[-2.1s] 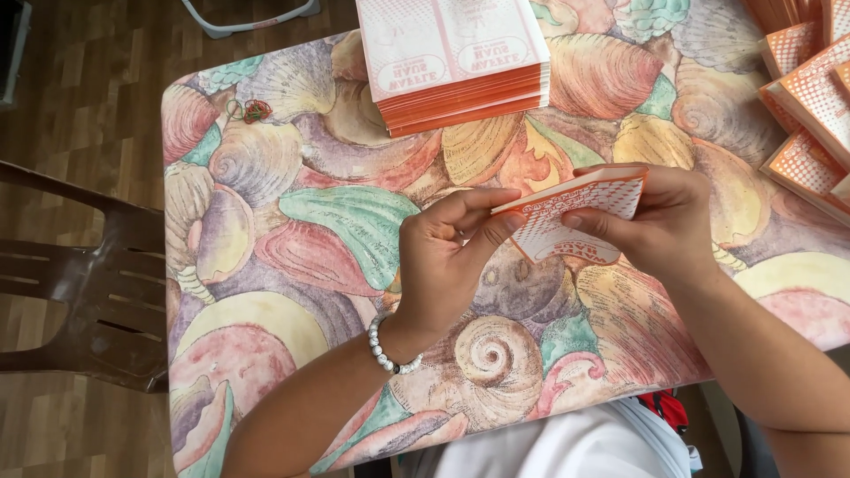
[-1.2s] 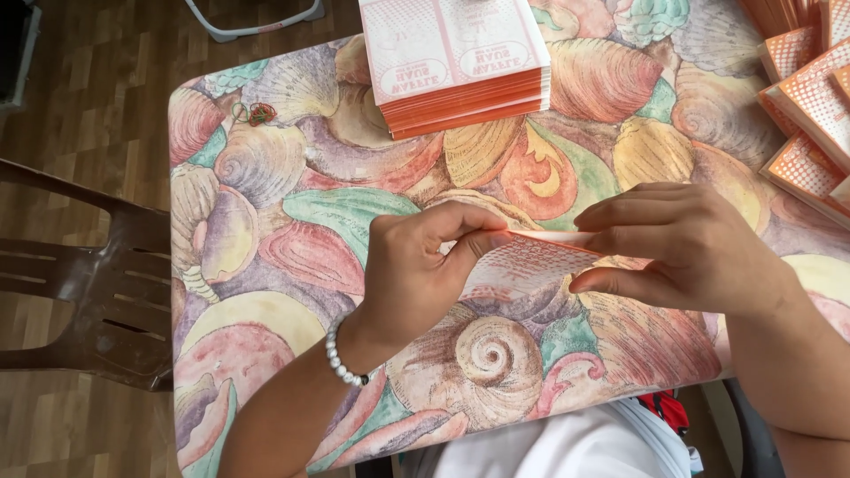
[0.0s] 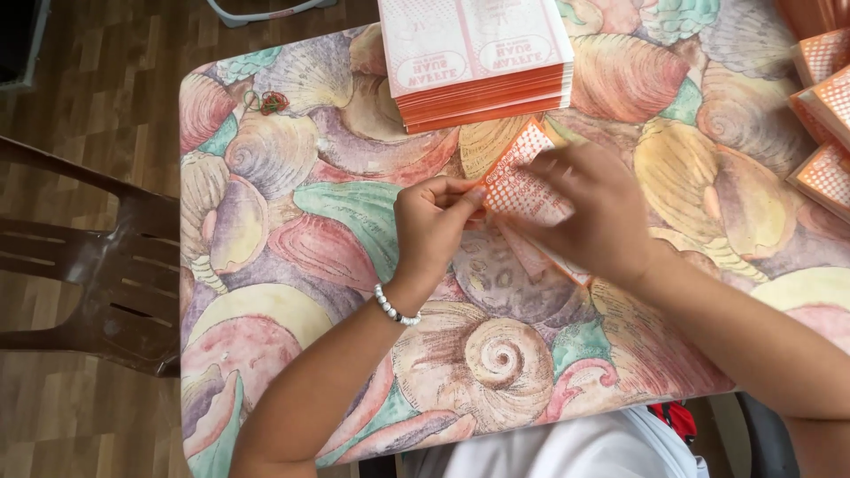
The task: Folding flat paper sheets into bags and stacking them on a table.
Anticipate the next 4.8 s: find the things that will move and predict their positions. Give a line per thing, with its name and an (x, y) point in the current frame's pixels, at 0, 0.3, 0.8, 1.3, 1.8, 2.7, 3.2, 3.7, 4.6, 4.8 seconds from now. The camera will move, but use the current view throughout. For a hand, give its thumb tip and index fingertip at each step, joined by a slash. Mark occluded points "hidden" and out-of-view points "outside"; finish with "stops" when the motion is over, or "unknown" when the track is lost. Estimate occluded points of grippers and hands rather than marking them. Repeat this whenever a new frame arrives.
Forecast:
folded orange and white paper bag: (538, 199) (534, 183) (555, 193) (576, 217) stops
left hand: (485, 193)/(484, 187) (466, 185)/(461, 182) (482, 199)/(469, 200) (522, 251)/(532, 218) (527, 256)/(535, 212) (527, 256)/(534, 201) (529, 257)/(537, 199) (529, 253)/(535, 196) (528, 257)/(544, 202) (529, 254)/(525, 195)
right hand: (495, 215)/(515, 171) (486, 215)/(493, 212) (512, 218)/(520, 219) (547, 272)/(550, 259) (613, 274)/(595, 255) (650, 265)/(628, 247) (645, 267)/(629, 246) (646, 266)/(625, 248) (607, 274)/(598, 257) (640, 269)/(625, 254)

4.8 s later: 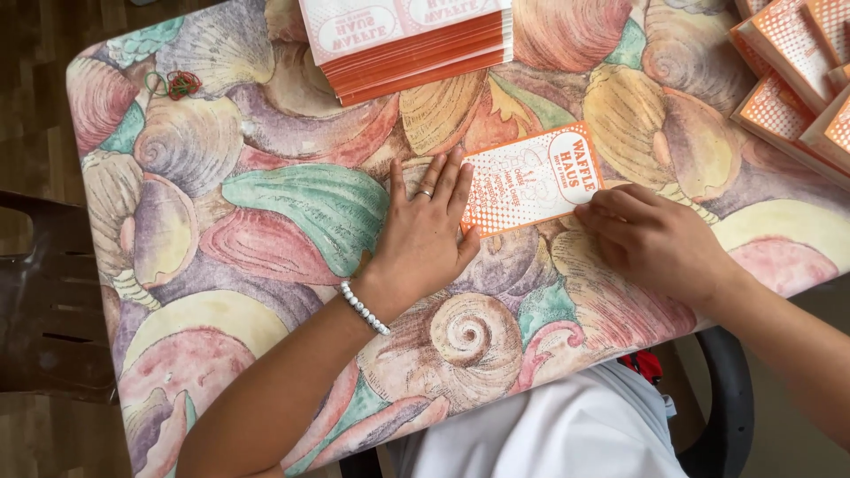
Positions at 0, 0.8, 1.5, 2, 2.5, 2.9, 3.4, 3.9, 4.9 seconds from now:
folded orange and white paper bag: (526, 181) (534, 183) (510, 129) (619, 170) hidden hidden hidden hidden hidden
flat white printed paper sheets: (405, 11) (405, 11) (405, 11) (405, 11) (405, 11) outside outside stops
left hand: (482, 226)/(471, 164) (468, 174)/(457, 150) (452, 126)/(448, 125) (518, 102)/(495, 125) (350, 61)/(329, 20) (333, 36)/(327, 24) (338, 37)/(293, 15) (326, 24)/(309, 12) (339, 38)/(327, 31)
right hand: (594, 228)/(578, 214) (565, 158)/(539, 142) (760, 75)/(745, 75) (661, 122)/(642, 128) unknown

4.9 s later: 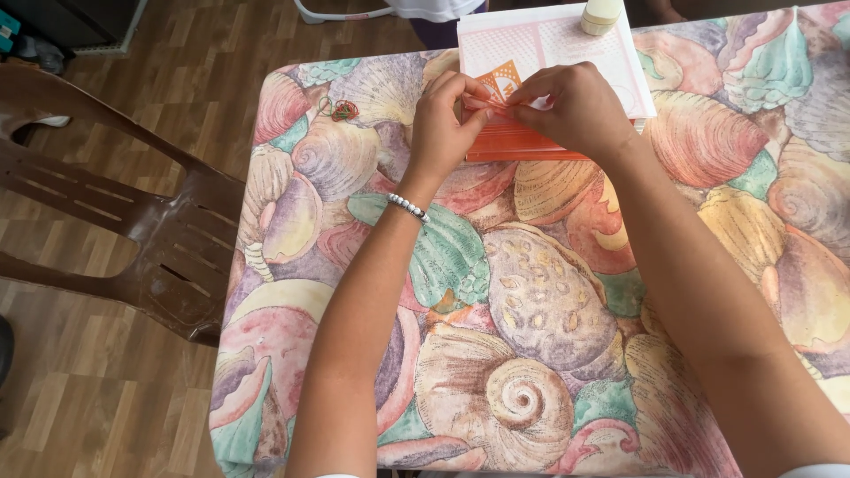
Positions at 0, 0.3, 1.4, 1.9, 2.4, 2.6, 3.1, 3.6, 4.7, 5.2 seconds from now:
flat white printed paper sheets: (551, 61) (551, 62) (535, 142) (581, 185) (584, 187) (578, 184) (576, 191) (574, 188) (582, 205) (589, 329)
left hand: (492, 109)/(487, 103) (491, 111)/(458, 55) (455, 202)/(458, 187) (497, 220)/(491, 179) (483, 204)/(495, 193) (482, 203)/(498, 200) (484, 205)/(496, 194) (484, 208)/(494, 203) (491, 223)/(498, 234) (488, 250)/(494, 241)
right hand: (514, 107)/(510, 105) (520, 93)/(516, 31) (606, 117)/(620, 67) (637, 204)/(642, 173) (619, 217)/(665, 172) (632, 214)/(690, 145) (623, 223)/(690, 144) (624, 220)/(654, 188) (565, 161)/(583, 176) (560, 254)/(557, 249)

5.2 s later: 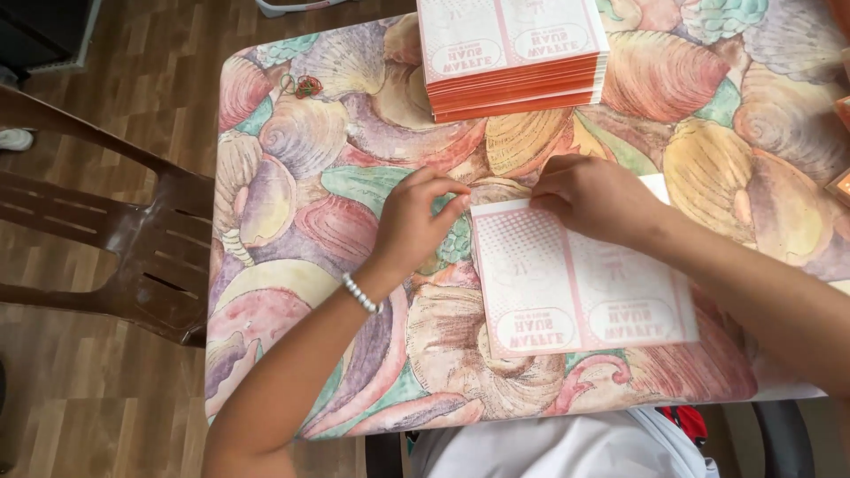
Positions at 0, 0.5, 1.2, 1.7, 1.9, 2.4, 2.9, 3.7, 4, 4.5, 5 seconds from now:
left hand: (465, 201)/(471, 193) (484, 208)/(489, 206) (486, 206)/(496, 207) (494, 214)/(492, 218) (495, 215)/(494, 216) (487, 212)/(485, 220) (504, 238)/(514, 212) (516, 232)/(534, 208) (526, 242)/(530, 218) (532, 230)/(562, 204) (528, 233)/(560, 200)
right hand: (538, 198)/(536, 195) (545, 196)/(535, 190) (558, 211)/(549, 208) (562, 213)/(540, 208) (562, 212)/(536, 207) (565, 214)/(533, 207) (568, 215)/(555, 213) (622, 204)/(626, 212) (621, 202)/(631, 218) (631, 203)/(639, 219) (656, 205)/(647, 198)

